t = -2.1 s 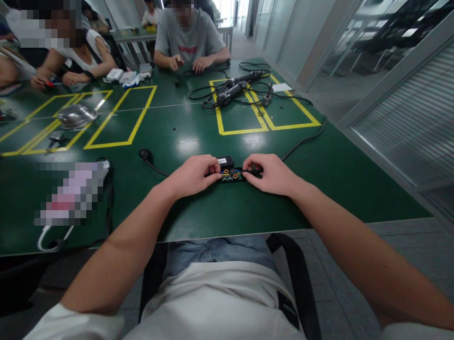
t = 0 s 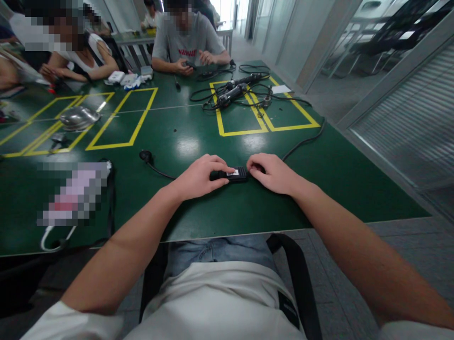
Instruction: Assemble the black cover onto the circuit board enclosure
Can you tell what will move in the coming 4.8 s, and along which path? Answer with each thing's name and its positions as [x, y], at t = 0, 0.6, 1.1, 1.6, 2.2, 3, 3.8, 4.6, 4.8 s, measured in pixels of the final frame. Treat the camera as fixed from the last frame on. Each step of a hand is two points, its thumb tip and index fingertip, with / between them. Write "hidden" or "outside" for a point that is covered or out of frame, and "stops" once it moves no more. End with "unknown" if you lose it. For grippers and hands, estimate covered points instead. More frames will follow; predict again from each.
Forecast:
black cover with white label: [233, 173] [222, 162] [223, 161] [223, 161] [223, 161] [216, 159] [232, 172] [224, 163] [225, 162]
left hand: [227, 181]/[234, 175] [219, 165]/[219, 159] [217, 175]/[217, 176] [218, 171]/[217, 175] [218, 174]/[218, 176] [214, 163]/[218, 158] [225, 178]/[233, 171] [218, 166]/[220, 164] [218, 171]/[218, 168]

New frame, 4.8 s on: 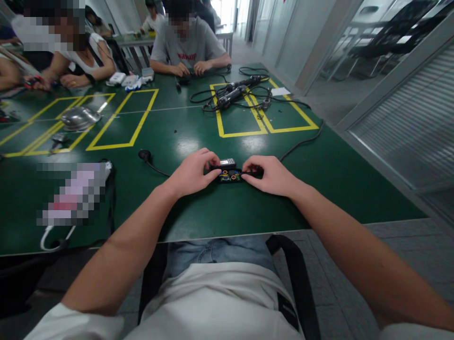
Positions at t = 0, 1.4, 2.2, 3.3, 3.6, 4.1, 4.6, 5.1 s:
black cover with white label: [225, 163] [223, 162] [223, 162] [217, 161] [228, 158] [233, 172] [228, 162] [228, 162]
left hand: [218, 172]/[218, 169] [215, 178]/[218, 179] [214, 174]/[219, 175] [215, 166]/[220, 162] [222, 166]/[229, 155] [226, 178]/[234, 173] [217, 167]/[220, 165] [219, 173]/[215, 175]

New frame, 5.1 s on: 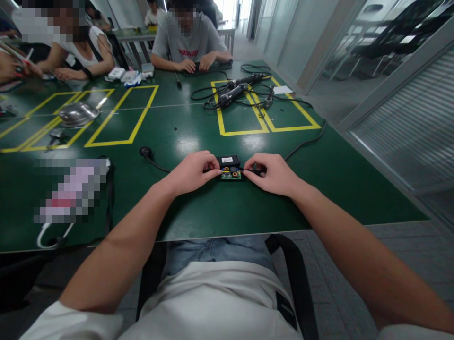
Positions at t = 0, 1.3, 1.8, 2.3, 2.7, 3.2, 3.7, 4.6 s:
black cover with white label: [228, 161] [223, 160] [235, 170] [235, 172] [224, 160] [224, 160] [224, 160] [219, 159]
left hand: [219, 172]/[216, 174] [214, 166]/[220, 163] [225, 176]/[236, 170] [225, 175]/[235, 169] [216, 165]/[216, 162] [220, 174]/[216, 177] [219, 172]/[216, 174] [215, 164]/[219, 158]

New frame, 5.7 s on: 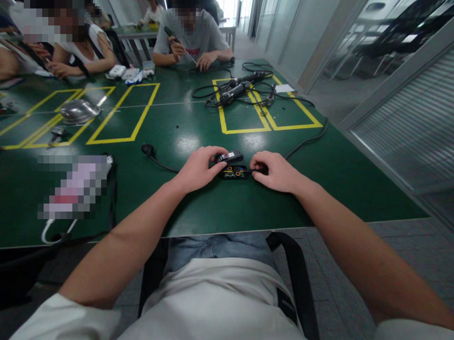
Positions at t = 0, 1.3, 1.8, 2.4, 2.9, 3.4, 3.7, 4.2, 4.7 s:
black cover with white label: [229, 157] [224, 156] [224, 156] [224, 157] [223, 152] [236, 169] [225, 155] stops
left hand: [223, 164]/[227, 156] [220, 171]/[218, 173] [221, 172]/[219, 175] [219, 167]/[224, 165] [216, 158]/[221, 154] [228, 174]/[237, 172] [219, 162]/[226, 156] [223, 171]/[222, 173] [221, 172]/[221, 174]
right hand: [253, 176]/[254, 173] [247, 171]/[247, 172] stops

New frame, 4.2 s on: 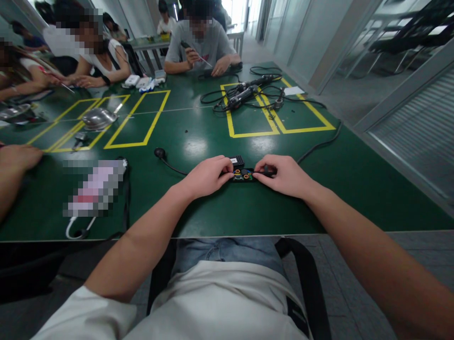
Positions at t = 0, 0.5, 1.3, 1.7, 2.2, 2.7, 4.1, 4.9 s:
black cover with white label: [235, 161] [235, 161] [235, 161] [231, 162] [244, 169] [234, 157] [232, 161] [232, 162]
left hand: [231, 174]/[229, 176] [229, 175]/[229, 177] [228, 173]/[229, 177] [227, 166]/[232, 162] [235, 172]/[243, 168] [227, 166]/[230, 157] [227, 174]/[227, 177] [227, 165]/[236, 162]

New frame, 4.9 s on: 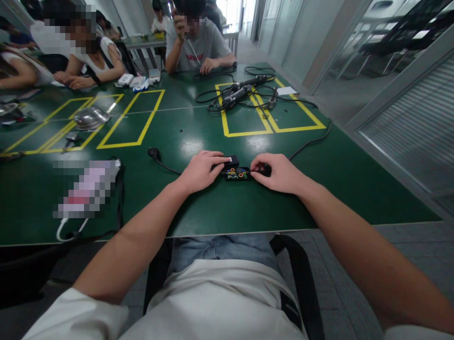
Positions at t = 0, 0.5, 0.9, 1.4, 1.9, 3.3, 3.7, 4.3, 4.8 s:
black cover with white label: [227, 161] [236, 163] [240, 170] [229, 163] [229, 162] [229, 162] [229, 162] [229, 162] [225, 156]
left hand: [222, 165]/[231, 162] [231, 168]/[239, 163] [233, 177]/[242, 172] [225, 168]/[226, 167] [229, 178]/[226, 181] [220, 177]/[227, 177] [220, 171]/[226, 172] [219, 171]/[224, 171] [219, 161]/[223, 153]

